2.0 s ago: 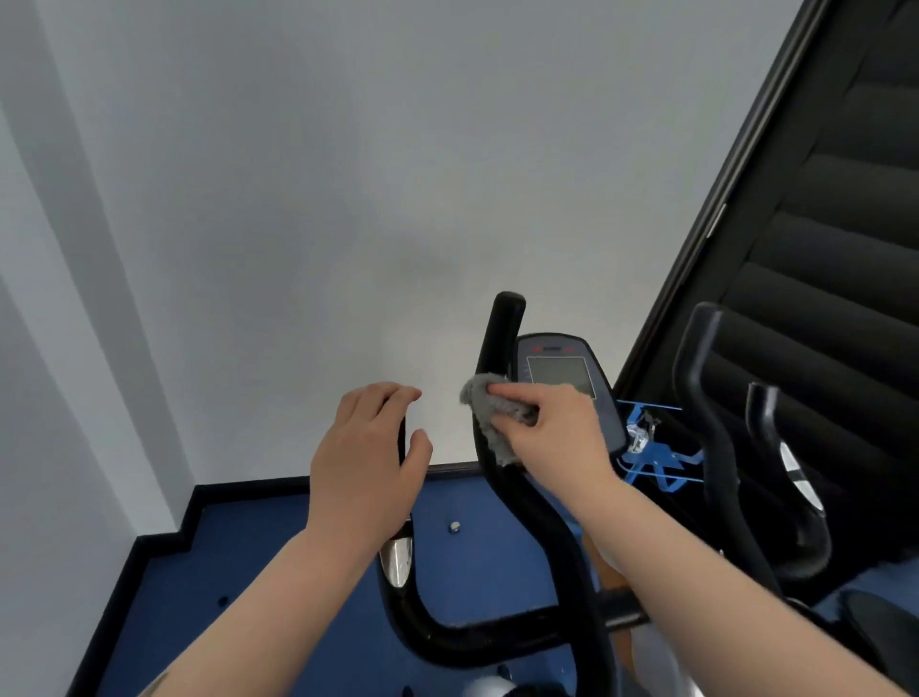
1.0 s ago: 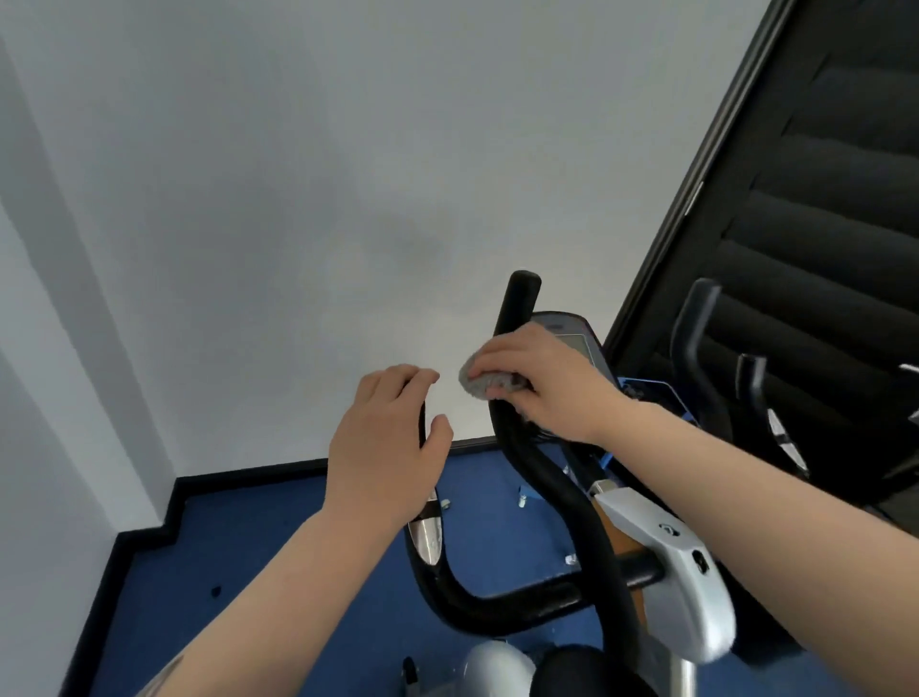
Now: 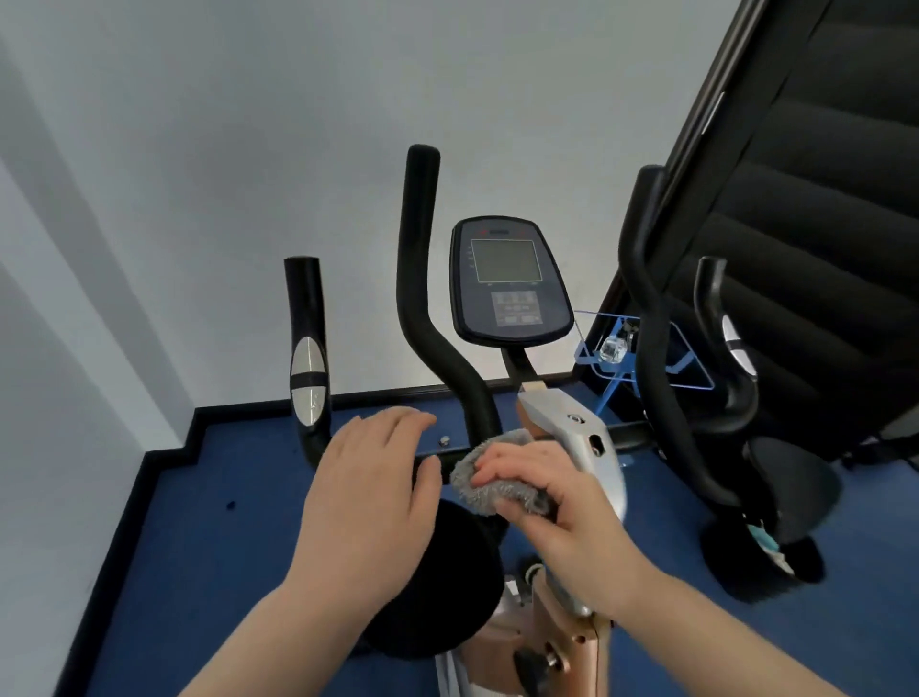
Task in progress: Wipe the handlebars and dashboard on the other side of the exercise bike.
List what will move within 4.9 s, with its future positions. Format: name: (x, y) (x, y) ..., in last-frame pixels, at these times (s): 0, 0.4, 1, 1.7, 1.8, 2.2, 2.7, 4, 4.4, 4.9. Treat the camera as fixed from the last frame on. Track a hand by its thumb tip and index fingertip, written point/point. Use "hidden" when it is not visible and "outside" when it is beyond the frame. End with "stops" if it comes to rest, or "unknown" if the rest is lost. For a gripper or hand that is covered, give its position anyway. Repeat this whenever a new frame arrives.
gray cleaning rag: (495, 480) (525, 440) (535, 436) (529, 415) (517, 386) (461, 432) (383, 455) (320, 381) (313, 273) (285, 333)
left hand: (432, 456)/(433, 414) (442, 475)/(440, 448) (438, 482)/(437, 456) (424, 474)/(421, 430) (416, 470)/(405, 409) (406, 519)/(313, 429) (314, 478)/(286, 413) (269, 377)/(293, 338) (278, 382)/(288, 332) (233, 372)/(248, 332)
right hand: (493, 502)/(475, 478) (536, 452)/(517, 428) (537, 446)/(525, 424) (517, 408)/(507, 390) (508, 396)/(495, 363) (474, 470)/(429, 474) (372, 482)/(355, 440) (305, 379)/(300, 348) (299, 279)/(305, 238) (294, 381)/(260, 370)

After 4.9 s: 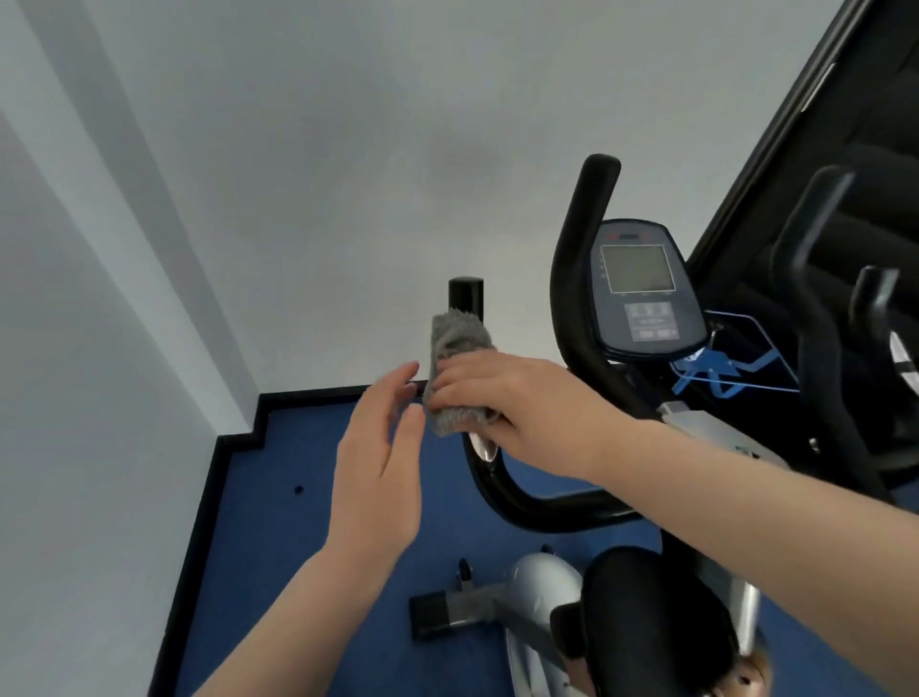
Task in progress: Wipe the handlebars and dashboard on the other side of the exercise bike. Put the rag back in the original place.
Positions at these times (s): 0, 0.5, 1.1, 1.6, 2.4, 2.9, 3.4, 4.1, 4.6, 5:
gray cleaning rag: (458, 362) (483, 430) (525, 502) (599, 495) (486, 575) outside hidden hidden hidden hidden
left hand: (415, 406)/(422, 362) (451, 412)/(476, 371) (487, 440)/(521, 407) (495, 470)/(522, 422) (366, 559)/(411, 505) outside unknown
right hand: (469, 414)/(434, 402) (484, 494)/(456, 433) (523, 522)/(519, 496) (617, 511)/(593, 470) (467, 613)/(480, 556) outside unknown

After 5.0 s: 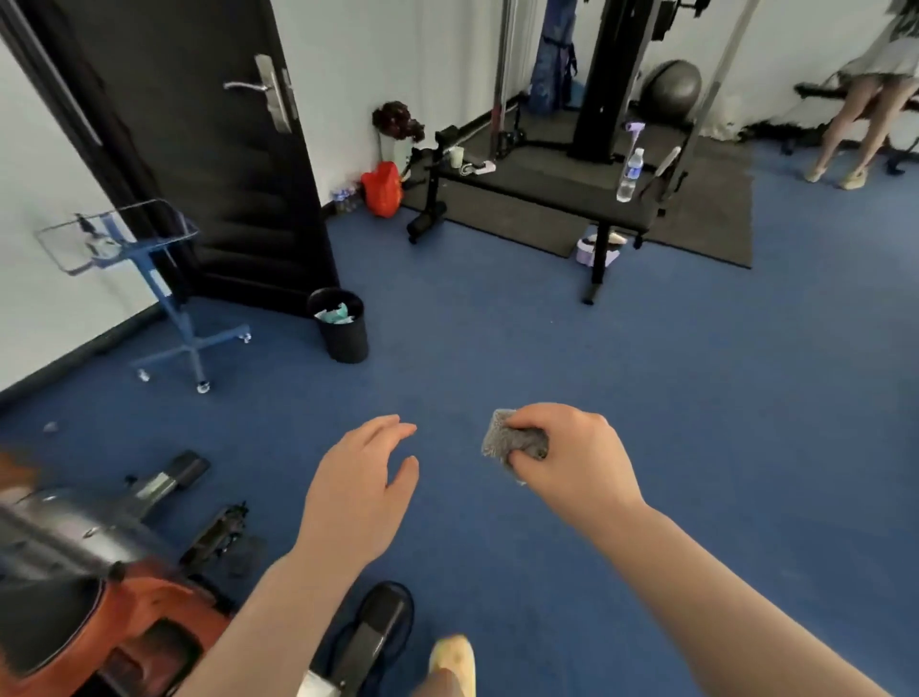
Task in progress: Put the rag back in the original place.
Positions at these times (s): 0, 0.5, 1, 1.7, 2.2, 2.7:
gray cleaning rag: (513, 443) (435, 271) (366, 186) (221, 148) (157, 146) (130, 191)
left hand: (411, 455)/(414, 424) (368, 291)/(365, 277) (319, 217)/(312, 210) (177, 172)/(171, 168) (114, 162)/(109, 162) (95, 200)/(93, 202)
right hand: (523, 455)/(515, 447) (445, 276)/(433, 269) (372, 191)/(361, 186) (227, 150)/(219, 149) (163, 147)/(152, 145) (131, 190)/(125, 191)

